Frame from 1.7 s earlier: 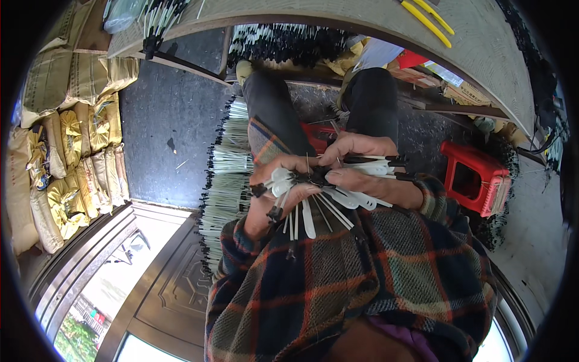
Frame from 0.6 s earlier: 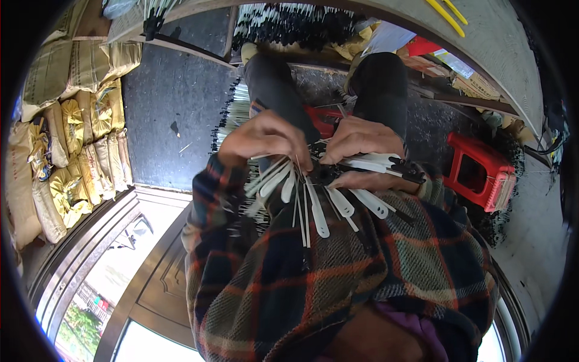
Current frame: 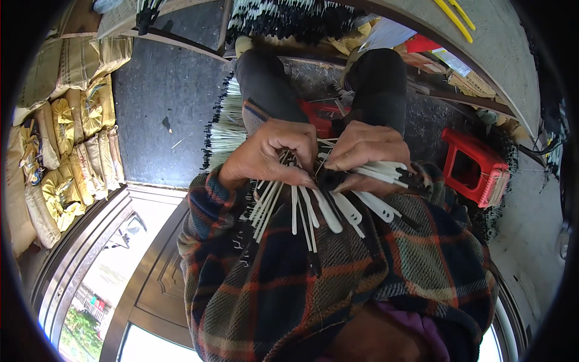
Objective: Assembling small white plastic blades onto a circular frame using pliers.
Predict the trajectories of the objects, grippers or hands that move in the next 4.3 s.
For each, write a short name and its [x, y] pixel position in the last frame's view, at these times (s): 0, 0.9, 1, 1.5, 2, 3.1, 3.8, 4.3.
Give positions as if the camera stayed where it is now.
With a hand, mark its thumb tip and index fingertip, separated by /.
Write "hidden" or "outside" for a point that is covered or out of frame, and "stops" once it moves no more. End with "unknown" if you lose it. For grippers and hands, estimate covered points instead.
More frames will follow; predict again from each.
white rib assembly with black circular hub: [327, 179] [313, 142] [317, 108] [307, 138] [327, 142] [302, 165] [331, 113] [305, 138]
yellow-handled pliers: [451, 13] [451, 13] [451, 13] [451, 13] [451, 13] [451, 13] [451, 13] outside
left hand: [311, 195]/[299, 172] [248, 78]/[254, 68] [199, 104]/[198, 86] [304, 157]/[283, 121] [323, 152]/[314, 119] [323, 171]/[312, 149] [352, 129]/[340, 105] [331, 142]/[324, 121]
right hand: [336, 192]/[334, 167] [324, 151]/[319, 124] [314, 126]/[317, 99] [312, 153]/[319, 122] [332, 159]/[335, 127] [314, 153]/[323, 149] outside outside

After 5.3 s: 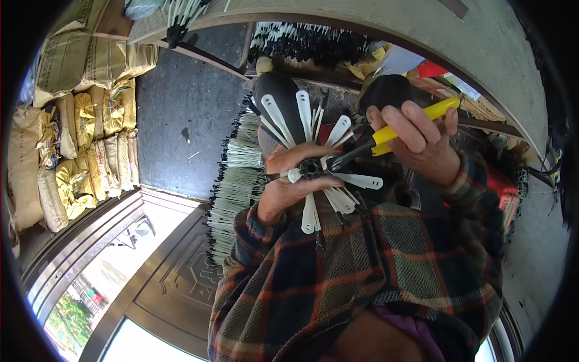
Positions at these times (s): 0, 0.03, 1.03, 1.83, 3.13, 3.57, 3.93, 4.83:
white rib assembly with black circular hub: [310, 168] [310, 166] [308, 181] [306, 181] [317, 174] [321, 173] [317, 169] [279, 123]
yellow-handled pliers: [382, 138] [380, 136] [370, 183] [370, 184] [364, 162] [365, 190] [372, 176] [392, 102]
left hand: [339, 183]/[330, 152] [338, 183]/[329, 152] [339, 207]/[341, 165] [333, 212]/[340, 166] [340, 203]/[327, 149] [327, 213]/[338, 165] [330, 214]/[338, 163] [248, 130]/[247, 98]
right hand: [372, 114]/[380, 115] [371, 116]/[377, 116] [400, 220]/[371, 171] [399, 188]/[376, 176] [376, 177]/[374, 162] [380, 208]/[386, 212] [381, 197]/[384, 189] [395, 117]/[397, 92]

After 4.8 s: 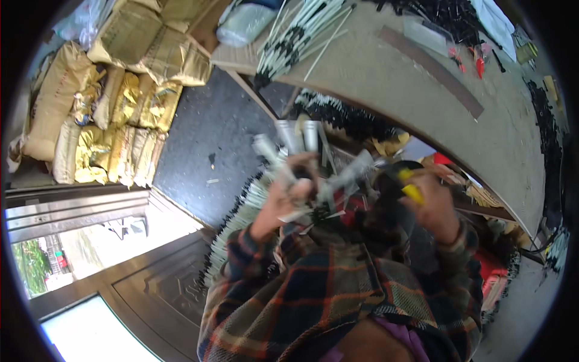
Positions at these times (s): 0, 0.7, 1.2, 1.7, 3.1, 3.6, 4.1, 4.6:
white rib assembly with black circular hub: [312, 181] [279, 23] [258, 33] [258, 33] [258, 33] hidden hidden hidden
yellow-handled pliers: [407, 187] [483, 141] stops
left hand: [304, 183]/[307, 157] outside [384, 26]/[391, 17] unknown
right hand: [406, 199]/[413, 180] [478, 156]/[491, 148] [499, 160]/[497, 158] [499, 157]/[501, 146] [473, 170]/[486, 155] [473, 163]/[483, 151] [471, 150]/[481, 135] [511, 212]/[516, 197]

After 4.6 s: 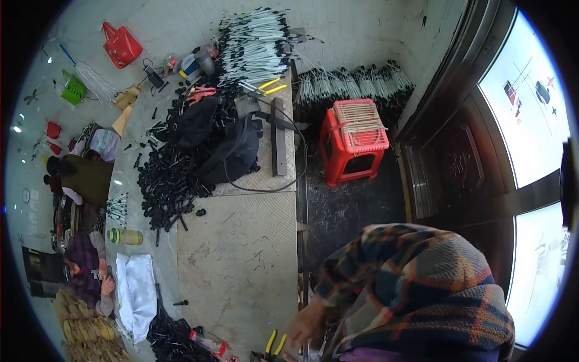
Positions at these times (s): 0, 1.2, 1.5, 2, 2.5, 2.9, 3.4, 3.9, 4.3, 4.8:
yellow-handled pliers: [264, 89] [264, 89] [267, 90] [274, 94] [271, 78] stops
left hand: [283, 354]/[264, 361] [258, 300]/[242, 318] [275, 243]/[252, 261] [275, 226]/[253, 243] [267, 95]/[254, 95] [252, 81]/[248, 95] [253, 72]/[259, 81] [248, 71]/[253, 74] [242, 85]/[248, 80] [245, 78]/[250, 78]
right hand: [310, 344]/[297, 343] [280, 101]/[271, 87] [278, 101]/[270, 91] [291, 107]/[279, 96] [267, 76]/[264, 67] [262, 75]/[254, 64] [263, 73]/[256, 63] [262, 73]/[251, 63] [255, 84]/[246, 76] [251, 71]/[253, 72]

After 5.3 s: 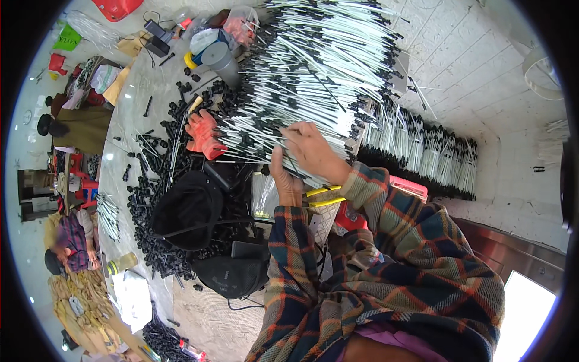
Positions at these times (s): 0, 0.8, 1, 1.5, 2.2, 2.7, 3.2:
bundle of white ribs with black joints: [282, 152] [280, 157] [273, 167] [265, 175] [253, 196] [242, 217] [217, 272]
left hand: [276, 148]/[281, 135] [271, 155]/[274, 143] [262, 170]/[267, 157] [259, 188]/[265, 166] [234, 220]/[247, 184] [221, 234]/[238, 190] [193, 255]/[200, 240]
right hand: [286, 147]/[282, 132] [302, 120]/[296, 117] [285, 137]/[271, 127] [280, 173]/[268, 148] [273, 195]/[262, 170] [300, 171]/[301, 164] [300, 142]/[297, 136]

